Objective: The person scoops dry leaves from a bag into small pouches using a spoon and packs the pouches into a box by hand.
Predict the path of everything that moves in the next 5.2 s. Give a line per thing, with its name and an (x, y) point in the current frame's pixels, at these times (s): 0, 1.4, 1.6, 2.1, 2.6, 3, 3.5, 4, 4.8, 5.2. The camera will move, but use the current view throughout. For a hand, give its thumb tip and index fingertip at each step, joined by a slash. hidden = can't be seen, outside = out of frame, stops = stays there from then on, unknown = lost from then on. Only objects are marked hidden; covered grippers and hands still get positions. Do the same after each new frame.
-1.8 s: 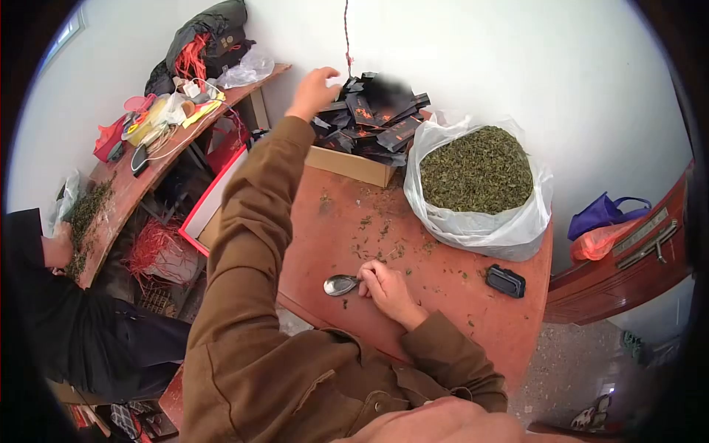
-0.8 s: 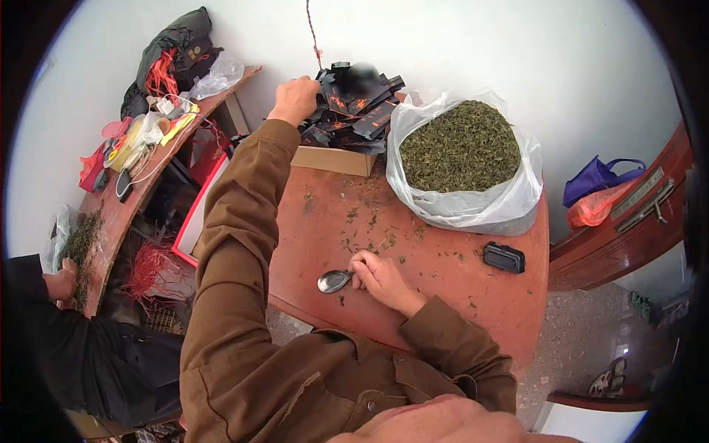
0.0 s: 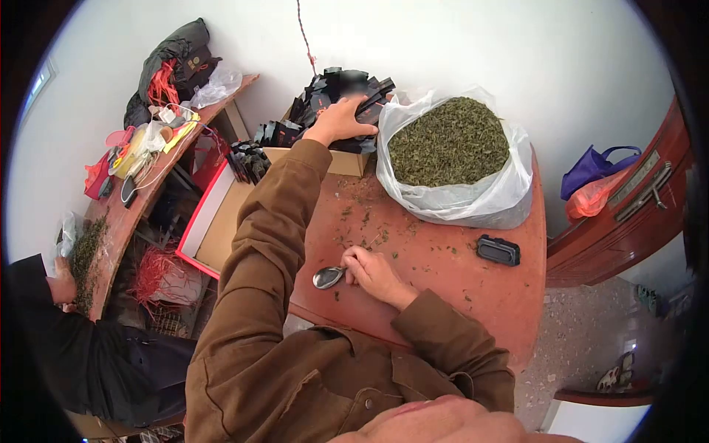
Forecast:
metal spoon: (332, 276) (334, 274) (334, 276) (362, 272) (395, 281) (401, 278) (399, 274) stops
small stack of black pouches: hidden hidden (364, 105) (354, 171) (362, 220) (356, 261) stops
bunch of black pouches: hidden hidden hidden hidden hidden hidden (360, 109) (364, 110) (352, 180) (366, 220)
left hand: (370, 129)/(363, 99) (357, 119)/(371, 97) (354, 110)/(366, 89) (342, 192)/(352, 156) (366, 245)/(383, 196) (341, 188)/(349, 165) (363, 126)/(365, 99) (362, 110)/(362, 108) (338, 180)/(338, 162) (347, 226)/(364, 192)
right hand: (347, 258)/(346, 264) (348, 260)/(347, 264) (348, 258)/(348, 263) (374, 247)/(376, 258) (400, 268)/(413, 258) (403, 261)/(400, 254) (401, 256)/(401, 252) stops

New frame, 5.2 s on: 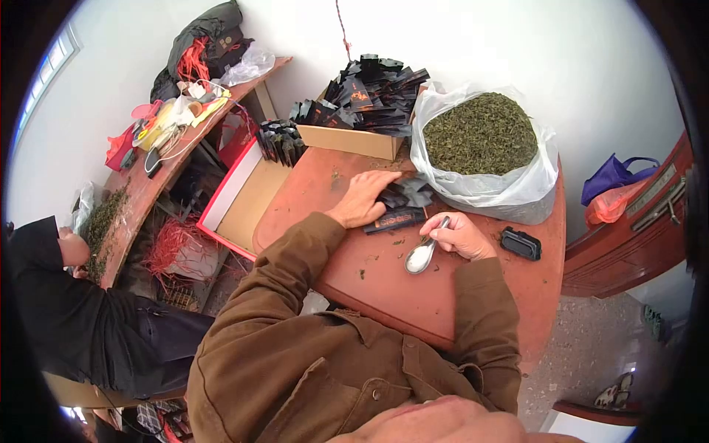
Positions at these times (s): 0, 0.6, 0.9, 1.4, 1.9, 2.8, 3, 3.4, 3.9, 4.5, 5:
bunch of black pouches: hidden hidden hidden (394, 116) (393, 116) (402, 180) (400, 188) stops
left hand: (379, 206)/(397, 174) (377, 195)/(379, 156) (387, 140)/(386, 103) (392, 128)/(389, 101) (382, 116)/(389, 104) (388, 194)/(389, 156) (373, 170)/(376, 154) (305, 223)/(328, 202) (373, 372)/(375, 387) (355, 341)/(485, 395) (320, 369)/(452, 372)

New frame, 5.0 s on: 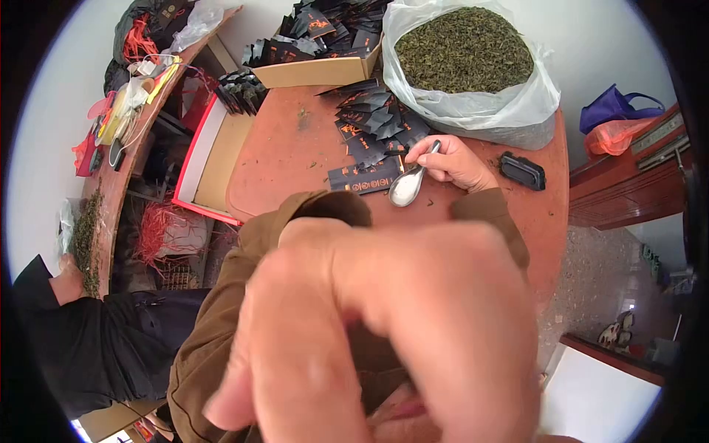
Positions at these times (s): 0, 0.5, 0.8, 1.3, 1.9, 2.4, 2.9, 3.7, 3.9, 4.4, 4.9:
metal spoon: (411, 182) (411, 181) (411, 180) (411, 183) (411, 180) (411, 180) (409, 180) (411, 163) (438, 118) (426, 114) (426, 109)
black pouch with orange print: (349, 89) (349, 89) (349, 89) (349, 89) (349, 89) (353, 89) (356, 90) (345, 77) (365, 89) (382, 112) (376, 105)
left hand: (279, 390)/(458, 398) (368, 434)/(511, 412) (366, 430)/(495, 412) (417, 423)/(516, 400) (439, 397)/(511, 384) (341, 66)/(321, 21) (345, 97)/(343, 86) (355, 90)/(345, 69) (374, 112)/(354, 73) (383, 126)/(378, 89) (379, 124)/(371, 86)
right hand: (420, 160)/(412, 160) (420, 159)/(412, 160) (419, 159)/(411, 160) (418, 158)/(409, 160) (419, 159)/(410, 160) (420, 159)/(410, 160) (418, 160)/(409, 161) (440, 140)/(425, 146) (483, 118)/(463, 115) (455, 124)/(440, 121) (458, 127)/(448, 117)

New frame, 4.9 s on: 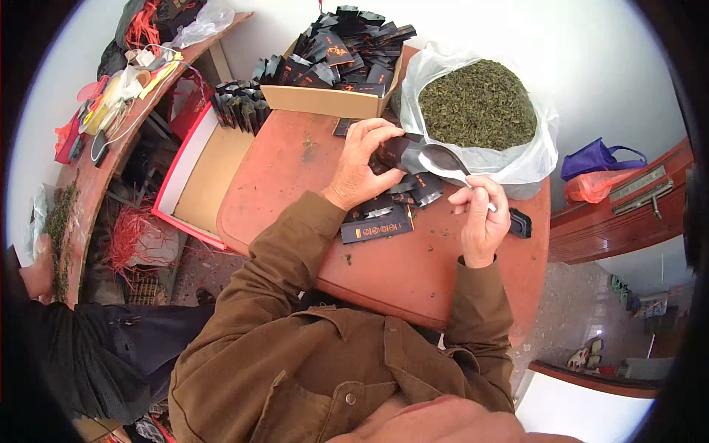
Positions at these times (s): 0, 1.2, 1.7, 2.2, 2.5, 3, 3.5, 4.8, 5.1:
metal spoon: (452, 167) (473, 159) (466, 136) (468, 131) (451, 138) (432, 134) (469, 131) (446, 131) (429, 129)
black pouch with orange print: (399, 153) (401, 149) (399, 141) (403, 140) stops
left hand: (398, 171)/(400, 134) (399, 166)/(398, 132) (402, 158)/(394, 125) (403, 155)/(396, 124) stops
right hand: (479, 189)/(470, 177) (506, 177)/(493, 169) (470, 123)/(466, 136) (498, 128)/(487, 130) (482, 126)/(473, 132) (451, 131)/(446, 129) (479, 125)/(476, 124) (473, 118)/(460, 121) (447, 122)/(441, 122)

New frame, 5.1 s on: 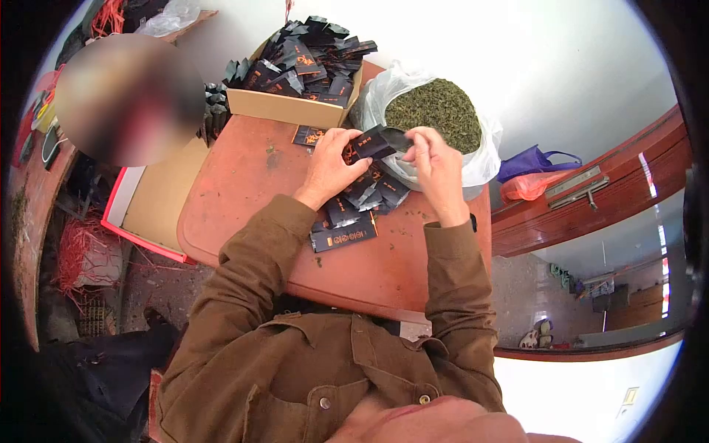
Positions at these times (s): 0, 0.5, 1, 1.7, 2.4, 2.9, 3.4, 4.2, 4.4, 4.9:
metal spoon: (400, 141) (416, 147) (426, 143) (404, 133) (463, 195) (443, 195) (439, 197) (434, 199) (432, 200) (429, 202)
black pouch with orange print: (369, 146) (366, 144) (367, 145) (367, 143) (182, 107) (209, 131) (219, 128) (210, 132) (217, 134) (218, 137)
left hand: (366, 160)/(358, 134) (366, 159)/(357, 132) (367, 162)/(359, 135) (368, 162)/(360, 133) (195, 116)/(178, 102) (222, 144)/(211, 129) (226, 141)/(215, 129) (222, 143)/(202, 140) (226, 147)/(211, 142) (224, 152)/(212, 141)
right hand: (418, 136)/(410, 135) (427, 135)/(418, 145) (455, 135)/(445, 140) (420, 140)/(416, 140) (486, 211)/(480, 205) (469, 204)/(461, 202) (467, 204)/(458, 202) (462, 203)/(452, 201) stops

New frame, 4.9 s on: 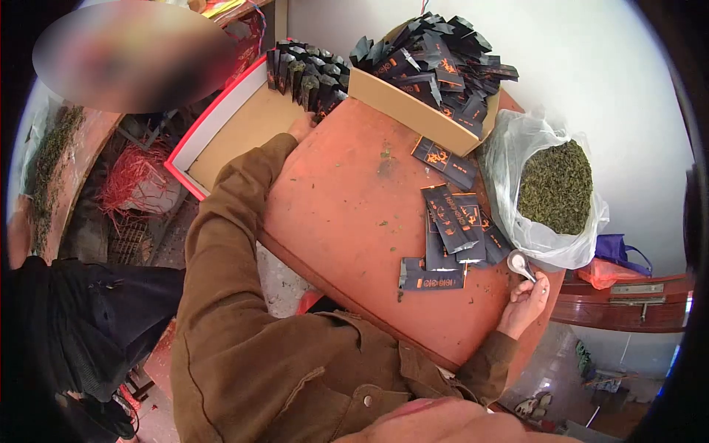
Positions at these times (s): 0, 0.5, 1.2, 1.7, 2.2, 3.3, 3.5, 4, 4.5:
metal spoon: (521, 268) (522, 267) (520, 269) (522, 272) (529, 282) (528, 231) (531, 232) (550, 228) (536, 208)
black pouch with orange print: (444, 164) (444, 164) (461, 177) (457, 178) (456, 182) (502, 205) (505, 210) (498, 194) (495, 192)
left hand: (323, 128)/(313, 111) (319, 131)/(315, 126) (449, 185)/(460, 160) (447, 191)/(449, 161) (444, 191)/(447, 163) (487, 217)/(504, 182) (488, 217)/(508, 188) (486, 204)/(493, 172) (483, 204)/(486, 173)
right hand: (547, 280)/(538, 274) (547, 282)/(539, 274) (545, 284)/(537, 277) (547, 287)/(539, 279) (553, 299)/(545, 288) (547, 251)/(539, 239) (551, 247)/(540, 236) (575, 221)/(564, 226) (559, 210)/(548, 209)

